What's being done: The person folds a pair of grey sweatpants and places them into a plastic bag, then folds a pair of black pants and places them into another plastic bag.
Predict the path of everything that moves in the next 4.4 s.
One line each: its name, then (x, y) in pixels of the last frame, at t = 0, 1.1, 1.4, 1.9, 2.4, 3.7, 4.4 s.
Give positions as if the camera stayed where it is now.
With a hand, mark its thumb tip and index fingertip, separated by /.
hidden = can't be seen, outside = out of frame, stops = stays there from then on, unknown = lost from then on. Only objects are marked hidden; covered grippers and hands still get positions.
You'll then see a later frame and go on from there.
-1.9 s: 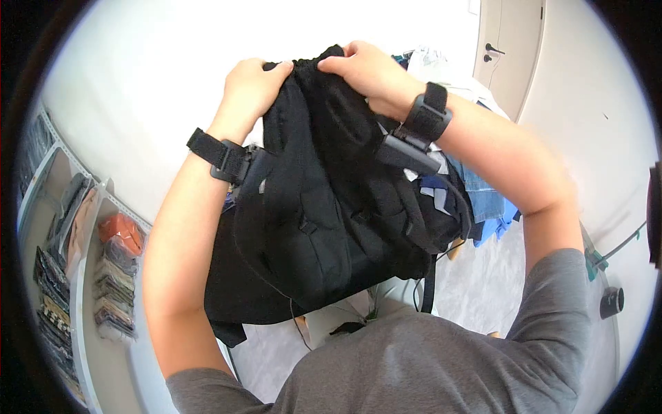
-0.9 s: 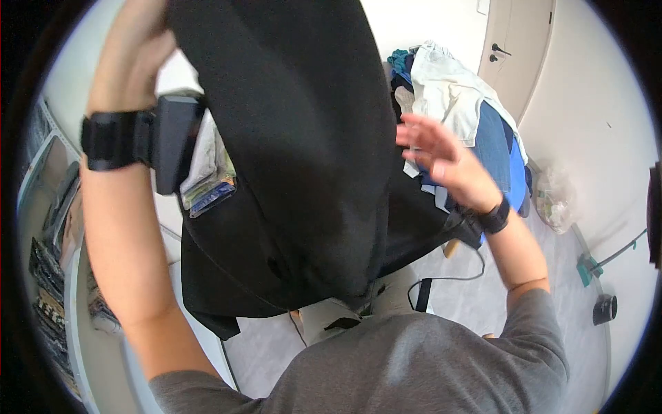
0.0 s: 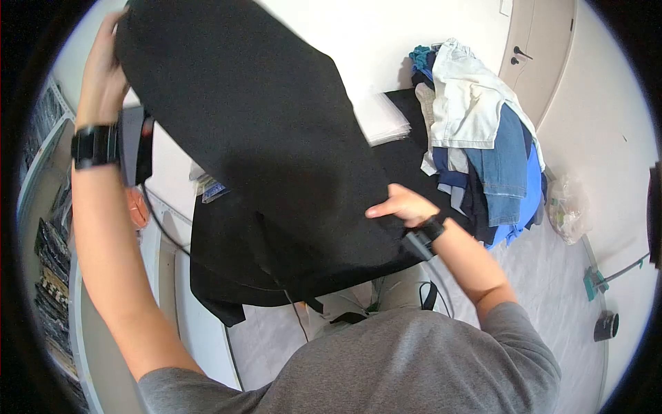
black pants: (269, 145) (322, 230) (307, 195) (311, 216) (322, 216) (317, 220) (314, 219)
left hand: (124, 14)/(144, 12) (238, 234)/(232, 215) (202, 207)/(193, 194) (222, 264)/(231, 242) (307, 255)/(304, 236) (313, 265)/(327, 241) (309, 270)/(307, 257)
right hand: (369, 216)/(357, 199) (424, 217)/(428, 214) (431, 167)/(430, 152) (434, 199)/(421, 191) (415, 195)/(429, 188) (290, 223)/(280, 201) (340, 258)/(333, 244)

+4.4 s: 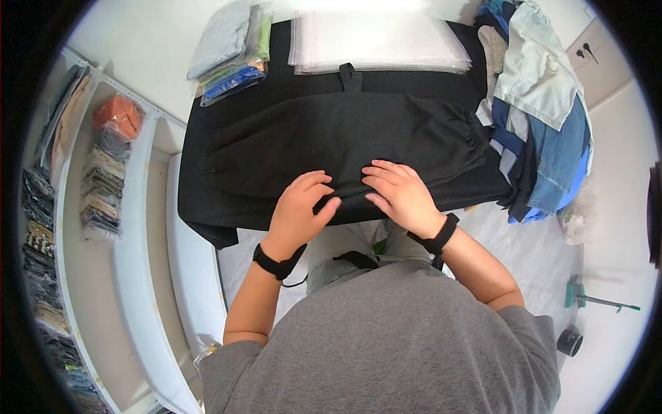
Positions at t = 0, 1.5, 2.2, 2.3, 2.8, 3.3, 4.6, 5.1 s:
black pants: (346, 143) (353, 135) (351, 132) (351, 131) (320, 124) (280, 138) (368, 131) (360, 137)
left hand: (329, 208)/(329, 190) (356, 190)/(363, 161) (357, 192)/(361, 162) (358, 193)/(361, 163) (363, 200)/(358, 162) (351, 202)/(350, 183) (324, 166)/(325, 135) (306, 183)/(328, 162)
right hand: (371, 199)/(366, 180) (480, 150)/(484, 149) (474, 140)/(470, 129) (475, 140)/(472, 130) (387, 74)/(379, 84) (234, 197)/(224, 174) (436, 178)/(428, 180) (410, 145)/(408, 124)

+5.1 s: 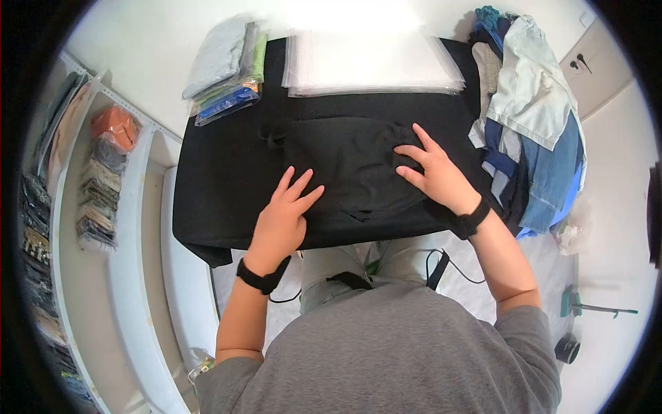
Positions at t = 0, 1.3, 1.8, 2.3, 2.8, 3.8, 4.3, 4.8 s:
black pants: (352, 166) (355, 173) (394, 151) (413, 168) (478, 189) (535, 217) (536, 219) (476, 221)
clear plastic bag: hidden hidden hidden hidden (376, 63) (380, 125) (383, 145) (374, 158)
left hand: (298, 211)/(320, 190) (320, 187)/(293, 159) (418, 216)/(415, 169) (369, 136)/(369, 130) (303, 84)/(304, 84) (382, 152)/(379, 138) (365, 224)/(369, 199) (341, 187)/(360, 160)
right hand: (401, 173)/(399, 151) (404, 172)/(413, 157) (440, 157)/(417, 154) (445, 176)/(445, 151) (501, 206)/(481, 190) (553, 238)/(537, 208) (554, 243)/(543, 218) (502, 239)/(504, 207)

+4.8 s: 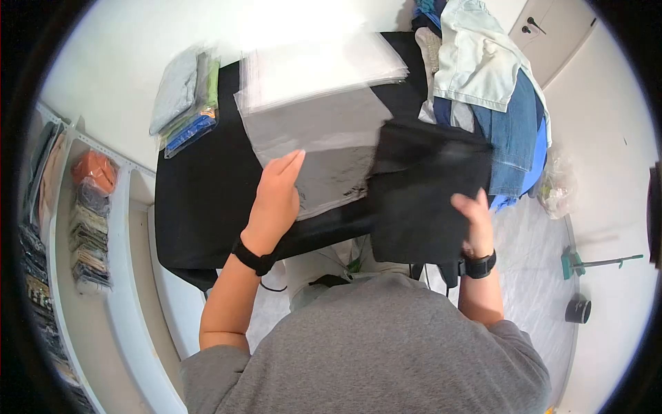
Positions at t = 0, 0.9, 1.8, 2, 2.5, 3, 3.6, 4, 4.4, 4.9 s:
black pants: (426, 189) (378, 146) (405, 99) (406, 95) (376, 118) (365, 129) (344, 139) (340, 142) (347, 146) (331, 146)
clear plastic bag: (316, 150) (362, 92) (414, 73) (415, 84) (391, 113) (370, 137) (345, 151) (341, 153) (347, 155) (334, 159)
left hand: (290, 183)/(302, 155) (367, 162)/(407, 119) (350, 147)/(342, 130) (346, 167)/(346, 152) (332, 186)/(333, 169) (313, 206)/(306, 176) (303, 241)/(294, 215) (343, 266)/(350, 244) (359, 238)/(353, 200) (348, 241)/(347, 208)
right hand: (455, 200)/(454, 170) (395, 161)/(420, 105) (435, 102)/(443, 81) (433, 94)/(454, 76) (394, 108)/(425, 80) (382, 100)/(403, 89) (294, 166)/(298, 138) (310, 179)/(309, 150) (344, 150)/(364, 114) (322, 194)/(305, 161)

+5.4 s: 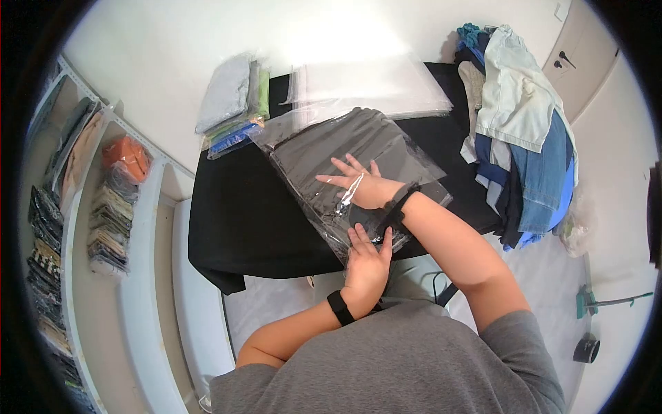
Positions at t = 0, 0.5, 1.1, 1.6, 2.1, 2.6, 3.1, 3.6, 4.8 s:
black pants: (341, 164) (339, 185) (336, 176) (325, 163) (338, 168) (353, 166) (415, 173) (412, 175) (428, 154)
clear plastic bag: (346, 174) (345, 198) (345, 192) (337, 179) (347, 188) (363, 190) (420, 198) (416, 203) (429, 181)
left hand: (375, 254)/(385, 229) (352, 291)/(362, 264) (380, 219)/(396, 186) (400, 177)/(407, 143) (418, 224)/(427, 201) (443, 265)/(459, 251) (368, 257)/(356, 245) (356, 259)/(344, 262) (379, 244)/(374, 250)
right hand: (340, 197)/(319, 178) (362, 236)/(352, 211) (381, 158)/(376, 160) (360, 160)/(364, 156) (370, 151)/(363, 153) (388, 136)/(383, 130) (443, 182)/(437, 179) (427, 188)/(417, 190) (413, 159)/(393, 159)

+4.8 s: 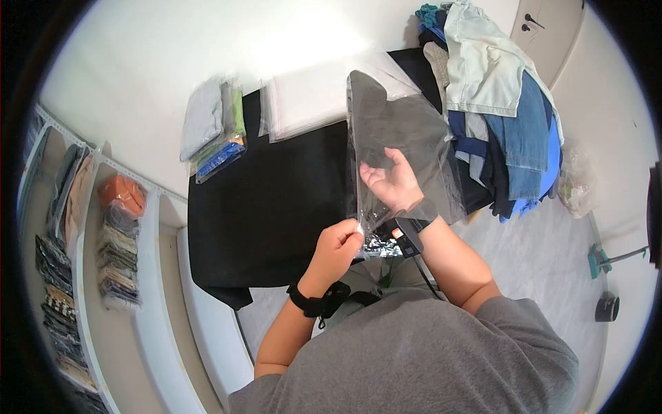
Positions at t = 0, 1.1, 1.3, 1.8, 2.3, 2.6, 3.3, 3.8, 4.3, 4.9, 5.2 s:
black pants: (398, 140) (353, 158) (351, 151) (350, 147) (353, 147) (352, 148) (349, 147) (337, 143) (334, 145) (335, 157) (340, 165)
clear plastic bag: (401, 166) (367, 190) (371, 181) (369, 179) (368, 179) (368, 183) (365, 188) (360, 181) (353, 183) (349, 191) (353, 193)
left hand: (360, 236)/(357, 242) (308, 167)/(307, 175) (316, 166)/(302, 173) (315, 166)/(302, 174) (315, 165)/(300, 172) (314, 163)/(299, 169) (319, 195)/(320, 210) (320, 204)/(319, 219) (309, 207)/(311, 223) (300, 239)/(306, 222) (300, 248)/(306, 240)
right hand: (383, 147)/(365, 151) (361, 168)/(356, 148) (354, 152)/(354, 133) (342, 144)/(362, 115) (366, 160)/(376, 133) (368, 171)/(374, 138) (354, 199)/(336, 162) (335, 183)/(327, 157) (370, 204)/(370, 169) (418, 190)/(402, 180) (425, 194)/(416, 195)

